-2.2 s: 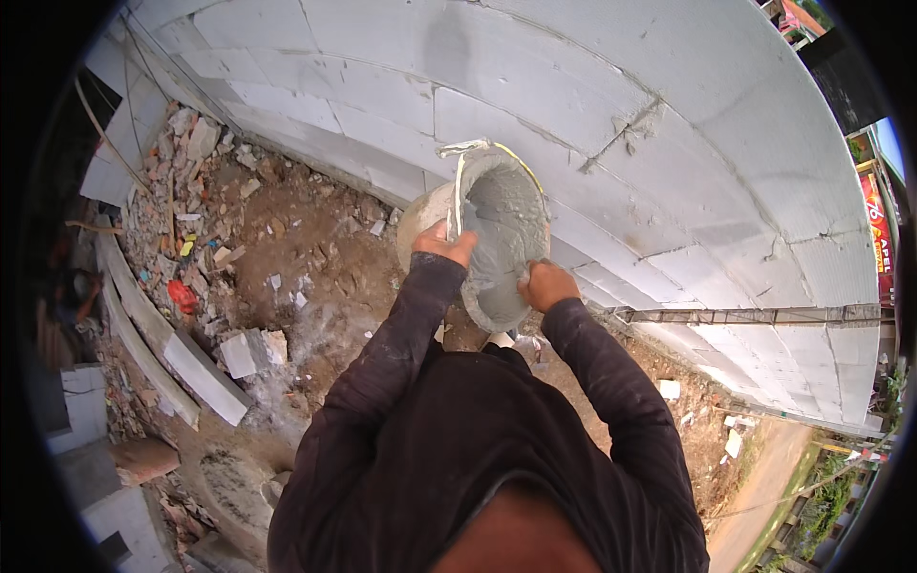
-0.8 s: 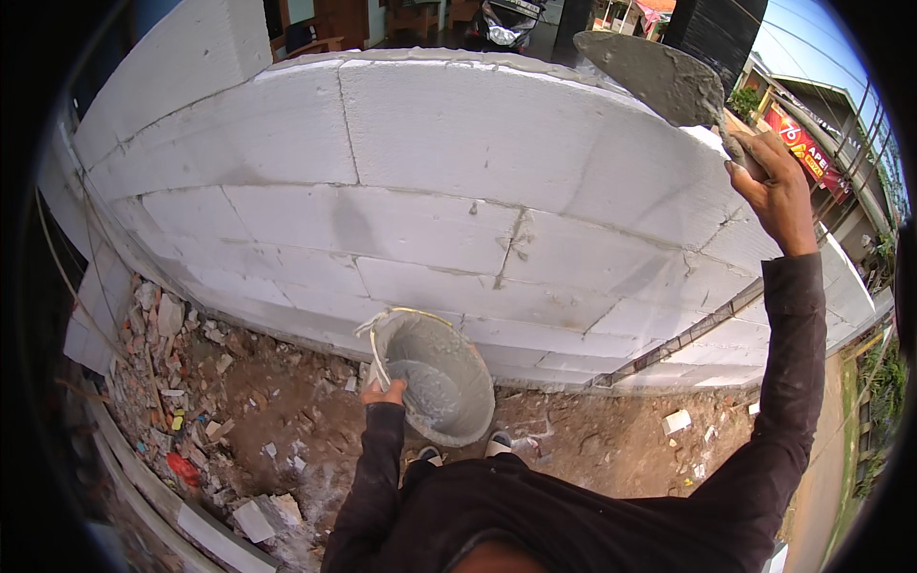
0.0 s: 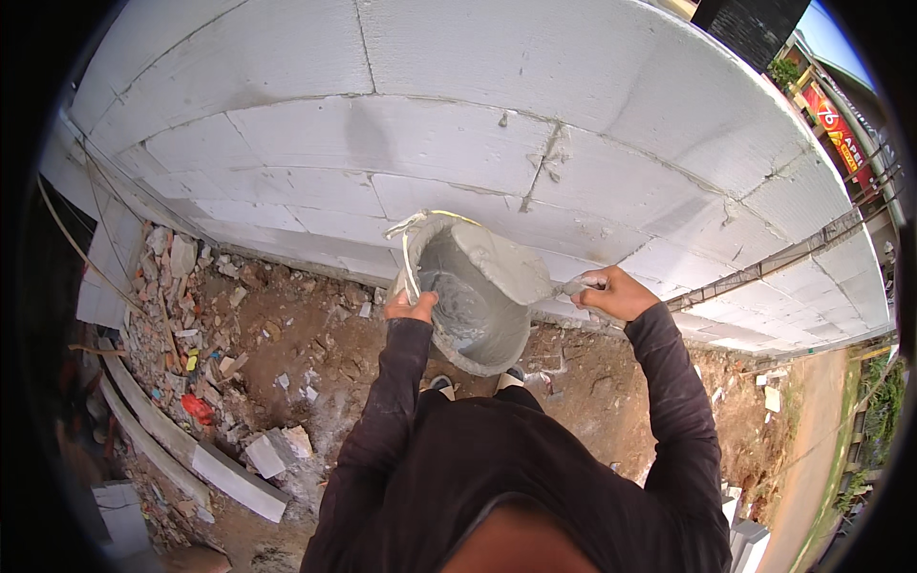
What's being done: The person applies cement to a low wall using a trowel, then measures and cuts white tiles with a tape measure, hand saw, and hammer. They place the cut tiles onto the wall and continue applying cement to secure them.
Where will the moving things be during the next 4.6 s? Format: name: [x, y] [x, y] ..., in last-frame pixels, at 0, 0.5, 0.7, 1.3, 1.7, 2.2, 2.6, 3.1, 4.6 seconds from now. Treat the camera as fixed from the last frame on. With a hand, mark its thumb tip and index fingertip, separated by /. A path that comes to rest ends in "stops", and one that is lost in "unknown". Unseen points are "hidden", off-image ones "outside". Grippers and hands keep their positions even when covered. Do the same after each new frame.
grey mortar bucket with pale handle: [466, 297] [439, 308] [410, 319] [359, 330] [330, 328] [329, 319] [334, 312] [334, 329] [329, 332]
wooden-handled cement trowel: [516, 274] [722, 18] [737, 30] outside outside [752, 84] outside outside outside
left hand: [430, 294]/[427, 297] [402, 315]/[396, 311] [371, 330]/[364, 330] [327, 344]/[313, 354] [298, 342]/[286, 352] [304, 321]/[295, 325] [303, 321]/[297, 324] [308, 339]/[298, 346] [302, 347]/[296, 353]
right hand: [577, 303]/[575, 298] [790, 90]/[786, 65] [801, 112]/[797, 84] [685, 31]/[693, 13] [591, 14]/outside [760, 182]/[780, 152] [455, 81]/[463, 24] [383, 20]/outside outside

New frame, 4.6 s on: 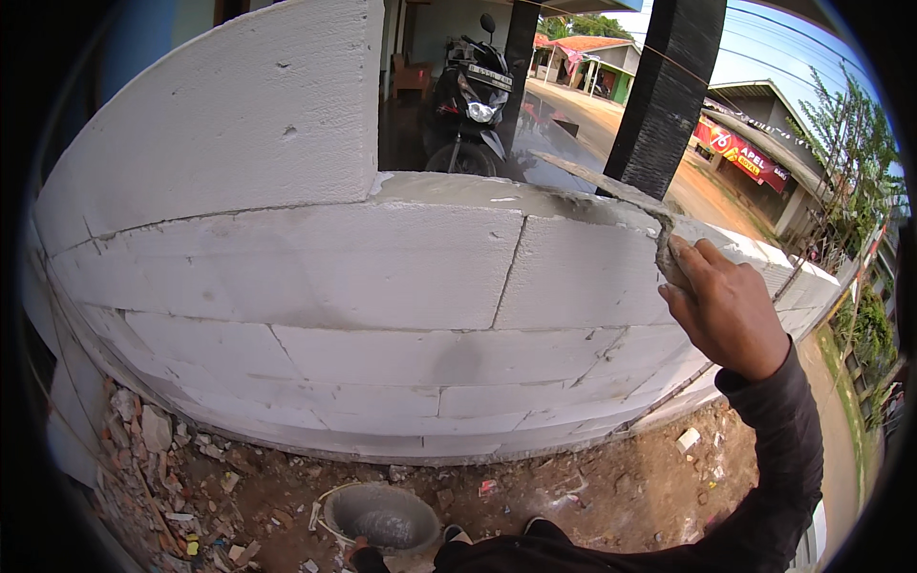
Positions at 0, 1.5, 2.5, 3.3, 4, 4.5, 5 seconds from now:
grey mortar bucket with pale handle: [381, 520] [417, 508] [390, 537] [374, 564] [410, 530] [441, 508] [422, 528]
wooden-handled cement trowel: [628, 198] [716, 234] [525, 269] [586, 308] [479, 479] [461, 499] [419, 399]
left hand: [358, 539]/[349, 544] [396, 520]/[384, 528] [367, 555]/[360, 560] outside [386, 549]/[367, 557] [419, 530]/[412, 531] [399, 555]/[388, 562]
right hand: [677, 293]/[681, 247] [752, 286]/[750, 265] [532, 351]/[514, 346] [616, 385]/[630, 345] [520, 489]/[523, 473] [503, 501]/[508, 504] [483, 452]/[456, 448]

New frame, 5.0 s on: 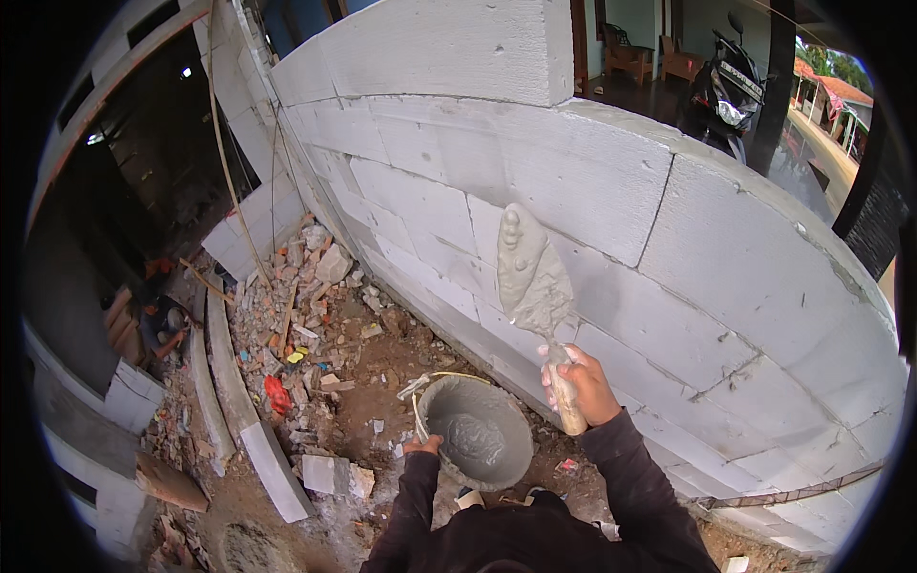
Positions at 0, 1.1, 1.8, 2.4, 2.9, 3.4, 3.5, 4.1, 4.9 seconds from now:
grey mortar bucket with pale handle: [474, 433] [377, 481] [400, 459] [454, 422] [417, 444] [378, 476] [382, 477] hidden hidden
wooden-handled cement trowel: [537, 288] [519, 71] [452, 348] [481, 433] [562, 185] [520, 114] [568, 113] outside [569, 196]
left hand: [436, 437]/[423, 440] [344, 484]/[329, 493] [377, 462]/[368, 462] [417, 420]/[413, 422] [385, 446]/[376, 442] [351, 479]/[344, 481] [353, 479]/[346, 482] unknown
right hand: [558, 366]/[542, 352] [448, 147]/[501, 128] [477, 404]/[489, 396] [505, 460]/[509, 465] [518, 266]/[515, 253] [437, 159]/[482, 150] [485, 139]/[510, 141] outside/[496, 17] [571, 299]/[597, 250]

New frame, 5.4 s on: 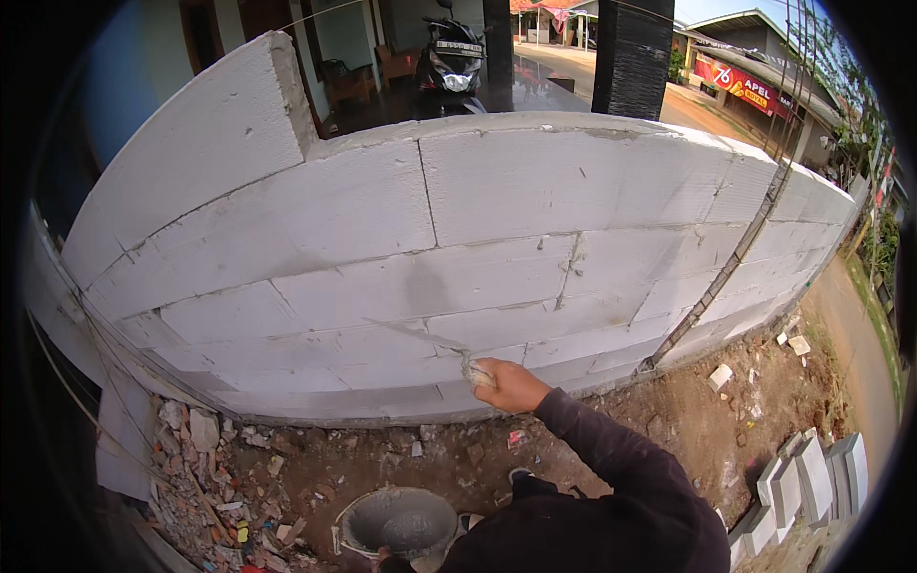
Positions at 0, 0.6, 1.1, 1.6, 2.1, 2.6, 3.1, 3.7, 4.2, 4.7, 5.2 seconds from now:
grey mortar bucket with pale handle: hidden [461, 471] [516, 449] [538, 447] [518, 467] [514, 476] [531, 468] [556, 435] [543, 445] stops
wooden-handled cement trowel: [434, 341] [466, 470] [592, 335] [690, 139] [706, 127] [714, 128] [639, 359] [568, 430] [557, 453] stops
right hand: [474, 393]/[475, 371] [499, 475]/[506, 467] [645, 353]/[642, 358] [712, 187]/[714, 167] [731, 175]/[729, 155] [740, 160]/[740, 151] [672, 388]/[667, 383] [588, 437]/[591, 439] [601, 413]/[601, 408] [471, 479]/[465, 473] [623, 376]/[621, 370]

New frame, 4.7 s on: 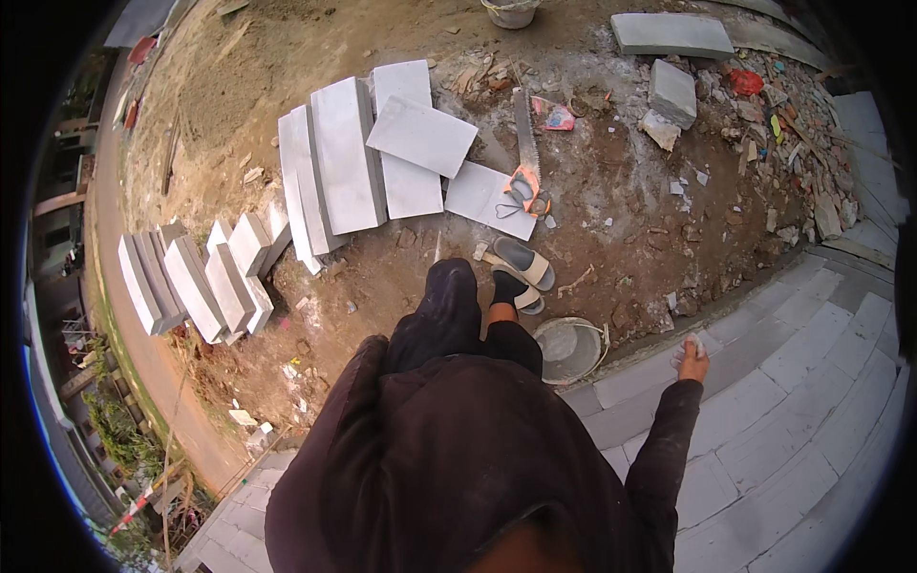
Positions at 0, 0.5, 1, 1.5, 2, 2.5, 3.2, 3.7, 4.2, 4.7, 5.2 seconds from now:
long white concrete block: [345, 155] [345, 155] [345, 155] [345, 155] [345, 155] [345, 155] [339, 181] [342, 183] [337, 183] [333, 179] [337, 168]
left hand: [393, 343]/[382, 342] [366, 246]/[356, 246] [455, 245]/[441, 227] [512, 259]/[497, 243] [365, 314]/[354, 312] [333, 275]/[333, 280] [337, 232]/[352, 234] [342, 229]/[353, 237] [332, 222]/[346, 231] [338, 219]/[348, 233] [344, 233]/[333, 236]
right hand: [685, 343]/[685, 341] [505, 446]/[506, 449] [539, 458]/[535, 456] [479, 457]/[475, 456] [615, 422]/[612, 424] [409, 265]/[419, 272] [378, 218]/[395, 218] [389, 222]/[400, 227] [386, 213]/[397, 219] [383, 211]/[393, 218] [376, 207]/[393, 218]

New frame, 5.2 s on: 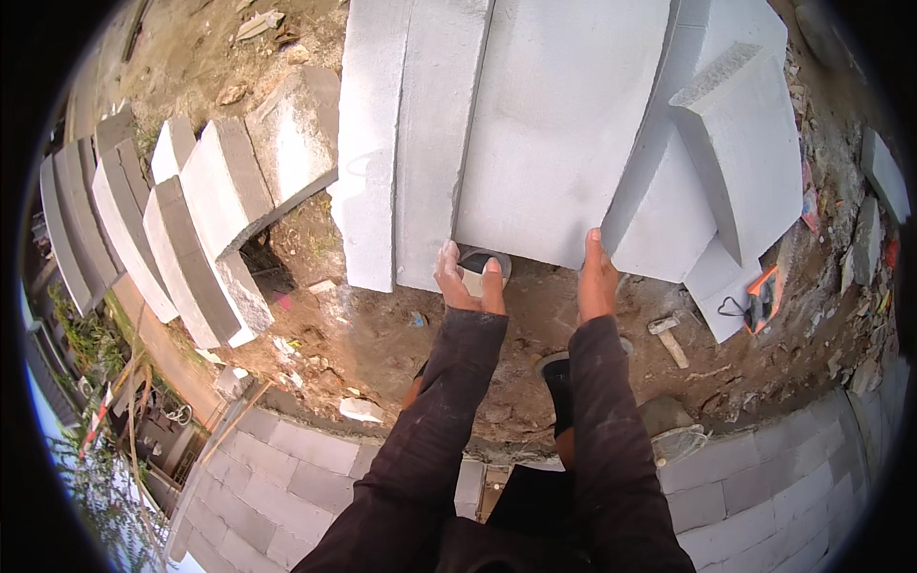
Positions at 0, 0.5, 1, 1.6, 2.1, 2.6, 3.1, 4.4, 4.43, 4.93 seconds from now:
long white concrete block: [560, 100] [558, 70] [570, 70] [555, 123] [603, 211] hidden hidden outside hidden hidden
left hand: [494, 267]/[452, 247] [484, 244]/[460, 250] [524, 286]/[496, 284] [456, 285]/[473, 274] [483, 380]/[472, 354] [428, 560]/[387, 494] outside/[362, 451] [668, 545]/[636, 501] [682, 551]/[651, 506] outside
right hand: [590, 234]/[590, 246] [606, 179]/[632, 164] outside [628, 47]/[651, 29] [611, 340]/[605, 323] [733, 546]/[676, 470] [803, 482]/[720, 420] outside outside unknown

